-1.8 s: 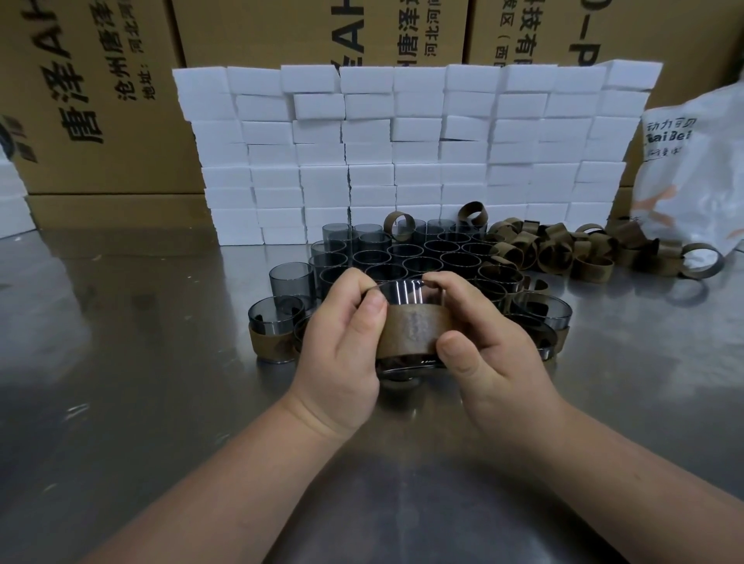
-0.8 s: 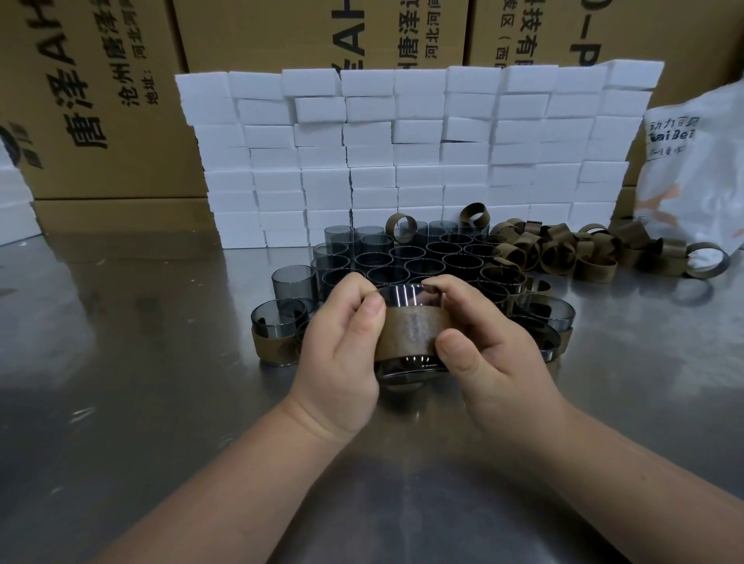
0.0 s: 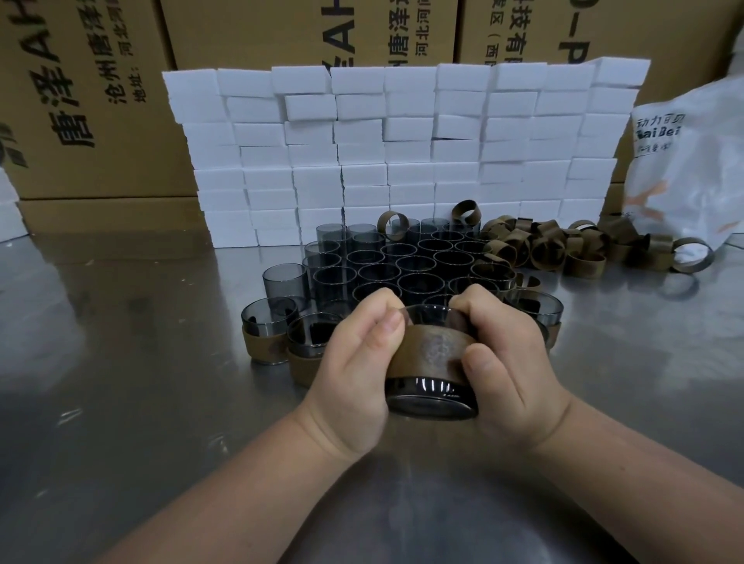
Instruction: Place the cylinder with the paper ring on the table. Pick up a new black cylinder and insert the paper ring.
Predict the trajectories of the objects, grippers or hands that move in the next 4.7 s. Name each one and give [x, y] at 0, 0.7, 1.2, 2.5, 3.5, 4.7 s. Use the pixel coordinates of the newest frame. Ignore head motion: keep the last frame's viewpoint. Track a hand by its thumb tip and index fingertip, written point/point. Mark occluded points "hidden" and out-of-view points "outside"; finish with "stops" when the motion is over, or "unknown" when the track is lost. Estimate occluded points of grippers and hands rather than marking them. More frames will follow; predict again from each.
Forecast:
smoky glass cylinder with brown paper ring: [430, 362] [431, 368] [408, 332] [410, 323] [403, 320] [277, 243]
left hand: [404, 308]/[404, 345] [407, 313]/[402, 351] [370, 304]/[390, 242] [358, 288]/[403, 265] [355, 286]/[373, 313] [283, 253]/[283, 260]
right hand: [467, 319]/[446, 331] [460, 316]/[447, 341] [392, 363]/[412, 251] [387, 336]/[417, 246] [404, 348]/[416, 257] [403, 341]/[388, 319]

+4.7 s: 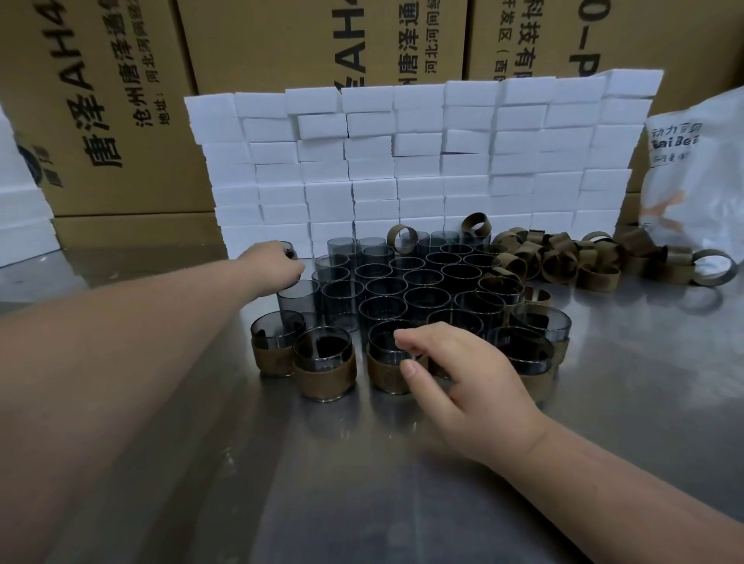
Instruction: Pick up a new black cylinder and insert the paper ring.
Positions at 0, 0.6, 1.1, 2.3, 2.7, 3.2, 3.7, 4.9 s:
smoky glass cylinder with brown paper ring: [282, 261] [292, 294] stops
smoky glass cylinder: [299, 303] [299, 303] [301, 308] hidden hidden [389, 307] [392, 294] [377, 298]
left hand: [292, 268]/[292, 274] [318, 270]/[304, 282] [331, 294]/[322, 284] [354, 277]/[394, 276] [427, 342]/[386, 262] [434, 342]/[374, 280] [442, 347]/[381, 288] [442, 344]/[379, 284]
right hand: [403, 357]/[390, 335] [403, 360]/[388, 345] [400, 359]/[386, 346] [390, 357]/[448, 266] [411, 347]/[450, 257] [480, 302]/[471, 218] [552, 270]/[526, 233] [530, 266]/[496, 233]

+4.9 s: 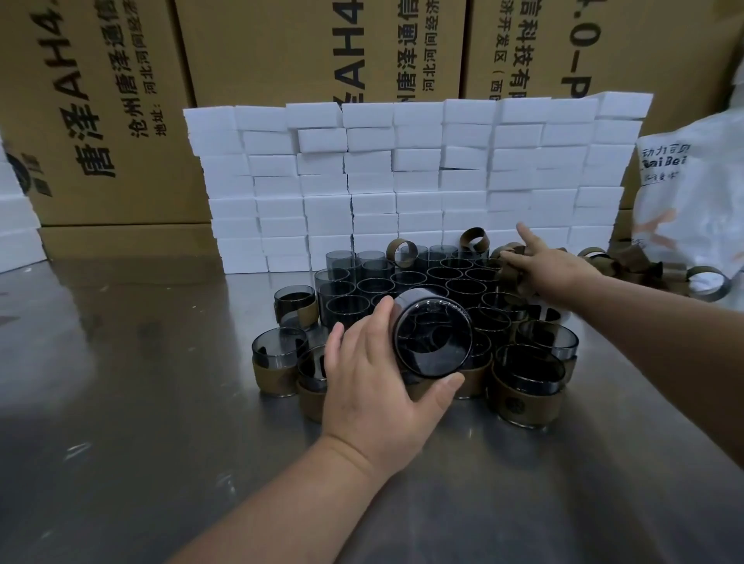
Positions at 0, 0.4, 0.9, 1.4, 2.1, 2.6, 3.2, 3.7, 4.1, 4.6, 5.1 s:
smoky glass cylinder: [430, 333] [425, 328] [417, 320] [416, 320] [430, 319] [431, 319] [439, 317] [442, 317] stops
brown paper ring: [515, 261] [498, 251] [507, 293] [464, 344] [451, 343] [441, 340] [445, 337] stops
left hand: [455, 365]/[388, 301] [453, 360]/[383, 299] [446, 354]/[370, 296] [442, 367]/[372, 287] [450, 340]/[376, 287] [407, 336]/[379, 284] [409, 331]/[395, 282] [406, 334]/[400, 287] [414, 331]/[405, 299] [417, 327]/[415, 309] [415, 328]/[406, 302]
right hand: [531, 281]/[497, 249] [515, 241]/[497, 201] [508, 284]/[493, 318] [465, 334]/[462, 275] [461, 335]/[440, 296] [446, 354]/[419, 333] [452, 361]/[438, 352] [460, 363]/[444, 346] [464, 368]/[446, 352] [462, 367]/[446, 344] [461, 371]/[449, 331]

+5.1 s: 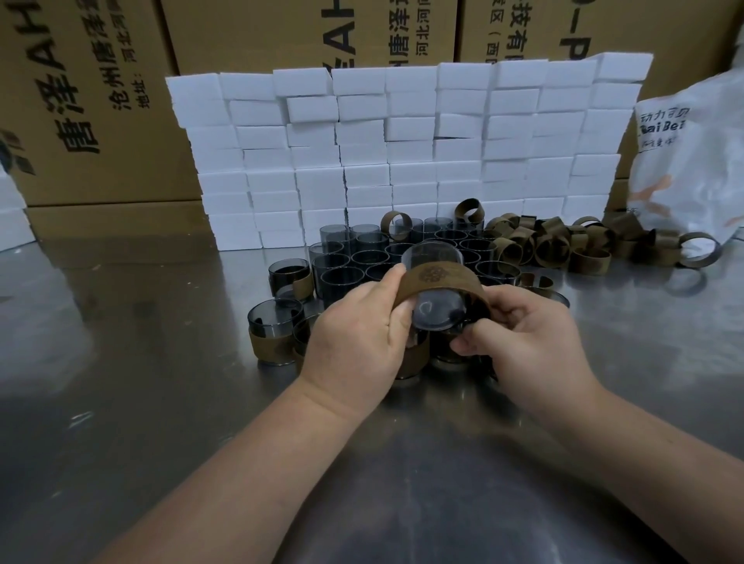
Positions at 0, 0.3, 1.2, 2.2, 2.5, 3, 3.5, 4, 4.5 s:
smoky glass cylinder: [437, 286] [437, 287] [421, 290] [431, 308] [426, 312] [424, 318] [422, 325] [421, 330] [420, 333]
brown paper ring: [442, 297] [442, 297] [428, 305] [432, 316] [427, 318] [424, 318] [422, 328] [421, 333] [420, 335]
left hand: [407, 291]/[399, 268] [408, 291]/[400, 268] [418, 301]/[377, 232] [389, 293]/[409, 247] [388, 292]/[415, 264] [392, 301]/[409, 285] [411, 307]/[406, 300] [408, 318]/[393, 316] [392, 315]/[393, 322]
right hand: [453, 333]/[441, 294] [451, 336]/[443, 290] [440, 331]/[439, 301] [477, 319]/[429, 261] [468, 317]/[414, 274] [472, 319]/[425, 269] [466, 331]/[427, 271] [463, 332]/[420, 278] [460, 333]/[419, 283]

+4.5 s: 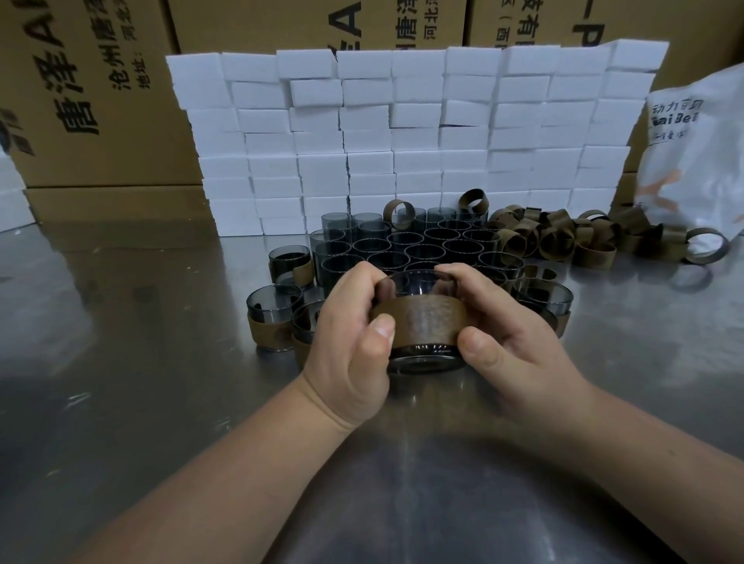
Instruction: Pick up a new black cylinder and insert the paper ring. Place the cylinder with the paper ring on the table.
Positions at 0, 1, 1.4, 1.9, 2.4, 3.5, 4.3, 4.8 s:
smoky glass cylinder: [421, 320] [436, 327] [440, 339] [442, 352] [438, 348] [320, 252] [325, 269] [323, 268]
brown paper ring: [421, 322] [435, 327] [439, 340] [441, 353] [437, 348] [337, 254] [343, 274] [344, 271]
left hand: [393, 301]/[394, 309] [412, 308]/[433, 283] [445, 333]/[447, 304] [442, 334]/[417, 341] [436, 331]/[421, 336] [315, 255]/[324, 277] [319, 269]/[328, 318] [323, 270]/[334, 310]
right hand: [462, 319]/[422, 270] [441, 338]/[428, 264] [444, 344]/[432, 312] [452, 349]/[442, 329] [439, 341]/[423, 310] [413, 345]/[392, 311] [399, 370]/[381, 326] [397, 368]/[381, 324]

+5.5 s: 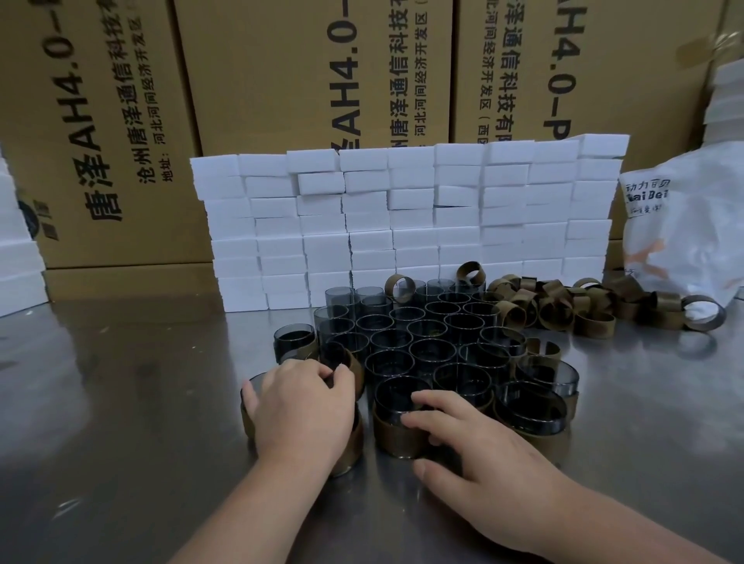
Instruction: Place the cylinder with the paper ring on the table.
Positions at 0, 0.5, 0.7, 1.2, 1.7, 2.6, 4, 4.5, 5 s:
smoky glass cylinder: [335, 365] [332, 375] stops
brown paper ring: [352, 370] hidden hidden hidden hidden hidden [343, 393] stops
smoky glass cylinder: [389, 367] [389, 367] [389, 367] [389, 367] [402, 369] [432, 374] [448, 392] [447, 391] [428, 377]
brown paper ring: [556, 314] [556, 314] [556, 314] [556, 314] [556, 314] [556, 314] [556, 314] [564, 320] [488, 350]
left hand: [334, 360]/[336, 379] [366, 349]/[366, 359] [418, 379]/[415, 357] [409, 383]/[402, 353] [418, 376]/[408, 379] [386, 340]/[412, 343] [474, 430]/[437, 361] [472, 429]/[431, 357] [456, 410]/[422, 352]
right hand: [405, 462]/[385, 409] [401, 461]/[380, 405] [408, 462]/[381, 424] [419, 424]/[396, 389] [439, 432]/[408, 367] [421, 419]/[461, 322] [592, 354]/[552, 326] [576, 329]/[574, 331] [488, 345]/[447, 335]

